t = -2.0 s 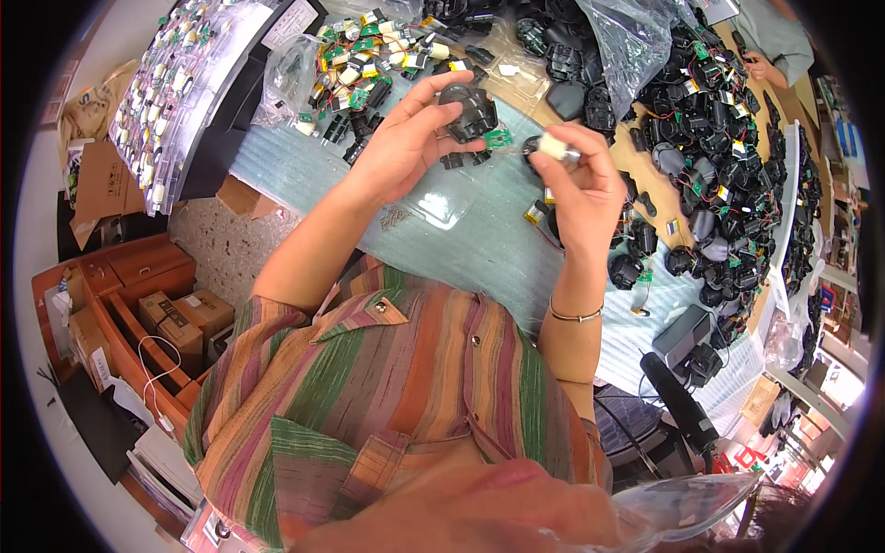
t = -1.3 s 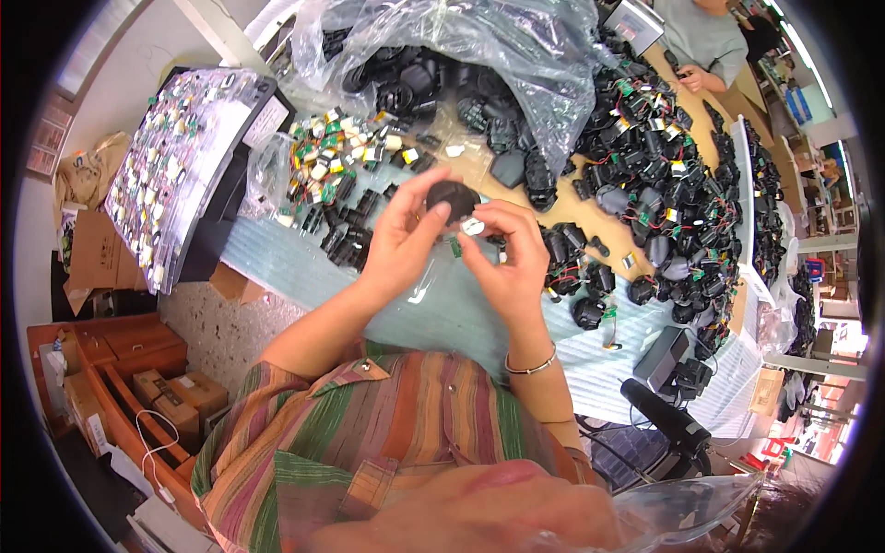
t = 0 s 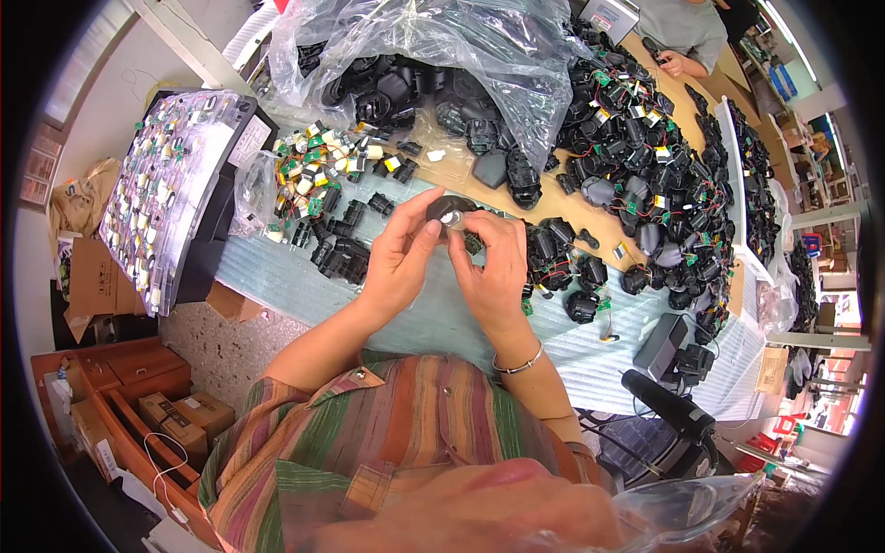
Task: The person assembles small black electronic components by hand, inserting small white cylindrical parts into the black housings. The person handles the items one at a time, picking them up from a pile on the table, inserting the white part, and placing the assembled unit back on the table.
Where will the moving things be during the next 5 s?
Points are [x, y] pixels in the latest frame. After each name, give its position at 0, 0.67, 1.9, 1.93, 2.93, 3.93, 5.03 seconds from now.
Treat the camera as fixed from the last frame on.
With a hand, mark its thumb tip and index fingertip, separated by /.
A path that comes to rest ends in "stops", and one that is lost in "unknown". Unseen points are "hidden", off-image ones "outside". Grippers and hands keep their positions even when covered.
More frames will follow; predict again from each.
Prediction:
black plastic housing: [451, 212] [424, 218] [380, 253] [380, 256] [423, 219] [421, 221] [463, 263]
white cylindrical motor with wired circuit board: [454, 220] [431, 225] [389, 259] [389, 261] [427, 218] hidden hidden
small black curved cover: hidden hidden [418, 236] [418, 236] [439, 227] [433, 225] hidden
left hand: [438, 230]/[439, 190] [428, 226]/[422, 193] [379, 268]/[381, 231] [378, 267]/[380, 230] [420, 228]/[421, 193] [421, 233]/[418, 199] [387, 224]/[388, 195]
right hand: [456, 234]/[470, 220] [440, 241]/[450, 227] [429, 254]/[426, 224] [426, 256]/[422, 225] [435, 246]/[443, 218] [433, 236]/[450, 198] [468, 274]/[476, 246]

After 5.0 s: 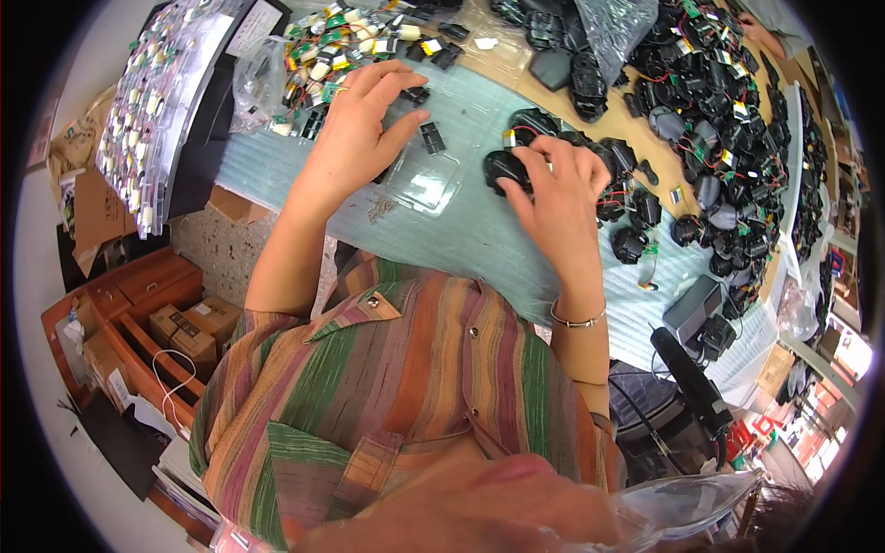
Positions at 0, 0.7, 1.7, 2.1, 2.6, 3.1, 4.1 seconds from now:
black plastic housing: hidden hidden [411, 86] [317, 54] [275, 91] [271, 104] [361, 83]
small black curved cover: hidden hidden [490, 97] [440, 147] hidden hidden hidden
left hand: [418, 115]/[422, 81] [443, 25]/outside [395, 116]/[398, 103] [297, 70]/[293, 55] [273, 102]/[252, 75] [279, 110]/[264, 81] [341, 88]/[373, 34]
right hand: [510, 184]/[524, 153] [463, 173]/[463, 141] [471, 122]/[482, 105] [429, 160]/[434, 133] [360, 82]/[352, 58] [330, 67]/[334, 58] [452, 110]/[431, 99]

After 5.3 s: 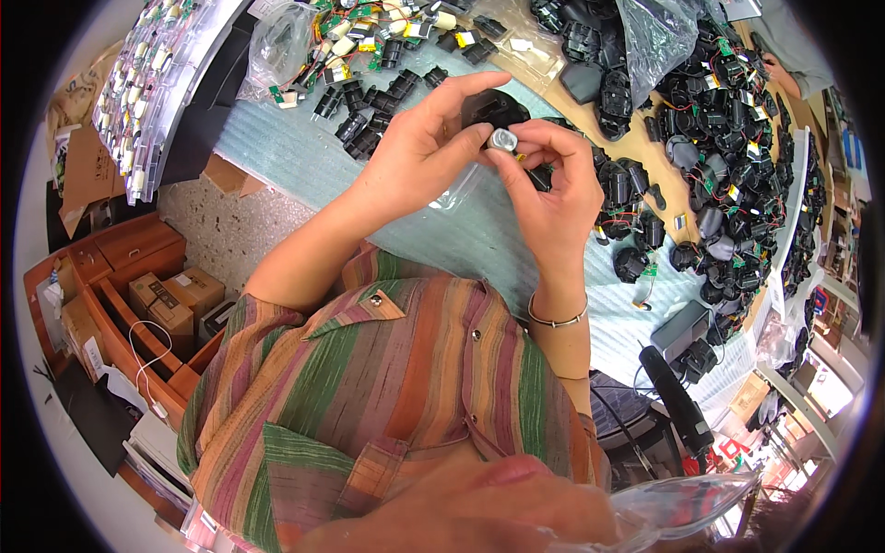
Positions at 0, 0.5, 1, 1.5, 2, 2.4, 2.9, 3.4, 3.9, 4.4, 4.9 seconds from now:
black plastic housing: [494, 113] [506, 119] [502, 117] [440, 79] [428, 56] [444, 82] [491, 114] [490, 122] [490, 134] [632, 167] [562, 170]
white cylindrical motor with wired circuit board: [503, 141] [507, 132] [506, 126] [447, 86] [440, 57] [451, 88] [498, 115] hidden hidden hidden hidden
small black curved cover: hidden hidden hidden [474, 144] [458, 138] [468, 145] [488, 133] [502, 131] [500, 139] hidden hidden
left hand: [481, 133]/[499, 83] [493, 136]/[515, 86] [489, 135]/[503, 89] [444, 82]/[445, 45] [424, 58]/[422, 20] [446, 90]/[447, 51] [472, 111]/[494, 83] [485, 132]/[499, 97] [479, 149]/[485, 101] [458, 113]/[466, 65] [470, 73]/[479, 39]
right hand: [497, 156]/[518, 129] [507, 148]/[527, 140] [504, 146]/[527, 134] [533, 150]/[560, 146] [475, 156]/[476, 130] [473, 161]/[472, 138] [492, 147]/[509, 130] [494, 147]/[519, 122] [485, 160]/[513, 114] [633, 181]/[655, 148] [562, 179]/[588, 153]

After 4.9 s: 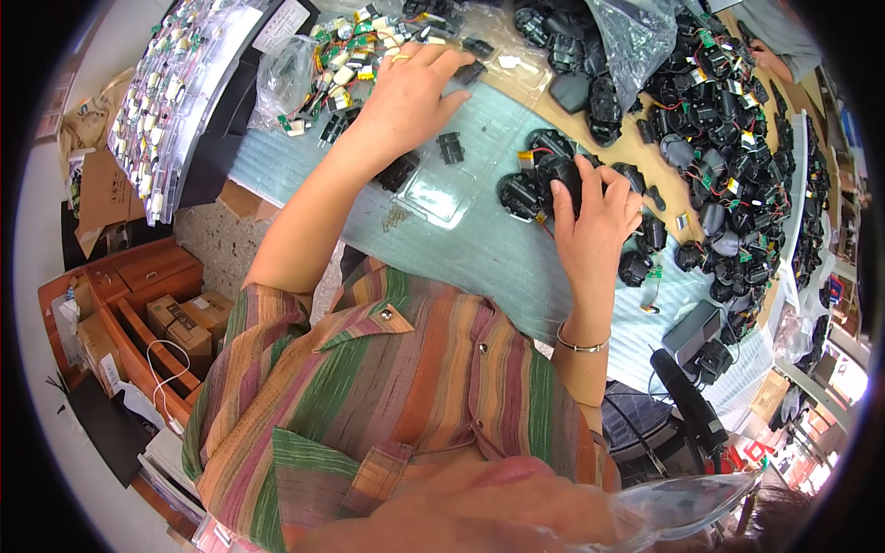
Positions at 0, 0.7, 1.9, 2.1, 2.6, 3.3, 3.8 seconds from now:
black plastic housing: hidden [551, 60] [305, 118] [341, 126] [385, 87] [424, 99] [464, 127]
white cylindrical motor with wired circuit board: hidden hidden hidden [392, 60] [452, 78] [540, 118] [510, 137]
left hand: [464, 94]/[469, 60] [540, 49]/[545, 36] [295, 113]/[292, 89] [339, 122]/[339, 95] [381, 81]/[401, 51] [424, 92]/[431, 69] [480, 126]/[486, 84]
right hand: [560, 189]/[583, 161] [518, 190]/[526, 162] [377, 63]/[374, 52] [413, 33]/[401, 29] [438, 55]/[403, 50] [531, 131]/[545, 92] [500, 148]/[521, 115]

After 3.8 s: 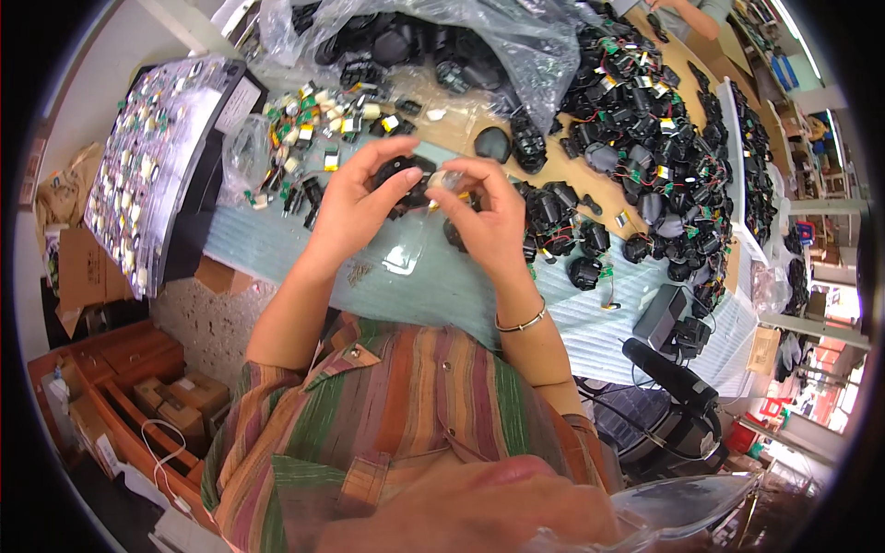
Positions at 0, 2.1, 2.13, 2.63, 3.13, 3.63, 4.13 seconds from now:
black plastic housing: [404, 181] [422, 181] [421, 181] [368, 132] [353, 132] [403, 167] [396, 161]
white cylindrical motor with wired circuit board: [444, 182] [431, 189] [429, 188] [379, 135] [362, 131] [407, 166] [400, 158]
small black curved cover: [393, 203] [393, 203] [393, 203] [393, 203] [395, 207] [446, 193] [459, 163]
left hand: [417, 178]/[417, 141] [423, 197]/[427, 164] [422, 194]/[425, 161] [364, 134]/[361, 105] [360, 142]/[346, 108] [395, 167]/[397, 140] [398, 170]/[394, 129]
right hand: [438, 194]/[450, 161] [431, 206]/[440, 181] [429, 205]/[438, 180] [415, 208]/[416, 195] [400, 222]/[400, 189] [431, 206]/[443, 170] [467, 171]/[472, 155]

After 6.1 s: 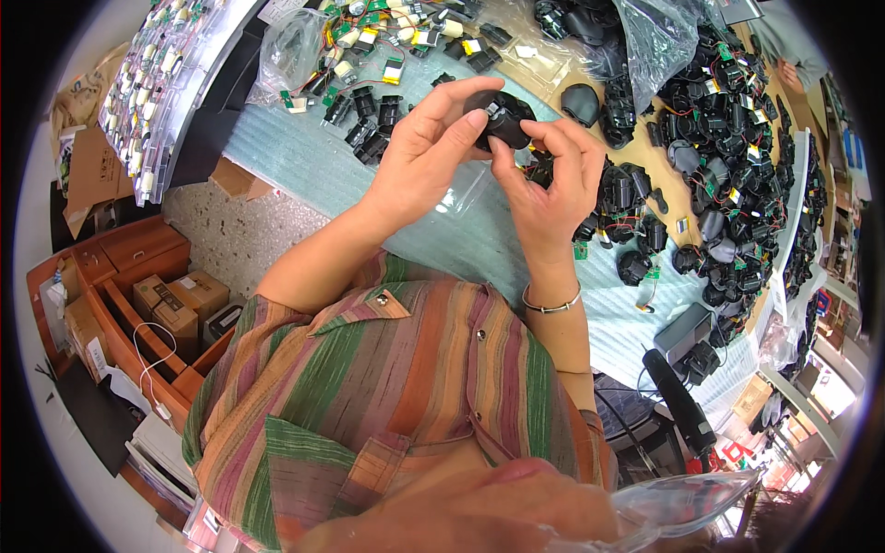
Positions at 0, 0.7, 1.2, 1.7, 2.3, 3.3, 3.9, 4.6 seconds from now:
left hand: [479, 115]/[497, 84] [472, 107]/[497, 80] [495, 135]/[501, 90] [472, 119]/[492, 85] [481, 123]/[486, 77] [473, 108]/[486, 65] [489, 126]/[508, 90] [484, 142]/[492, 95]
right hand: [495, 146]/[526, 125] [497, 142]/[524, 119] [495, 142]/[519, 118] [495, 145]/[525, 120] [494, 156]/[536, 122] [509, 154]/[554, 132] [493, 149]/[526, 126] [481, 161]/[513, 118]

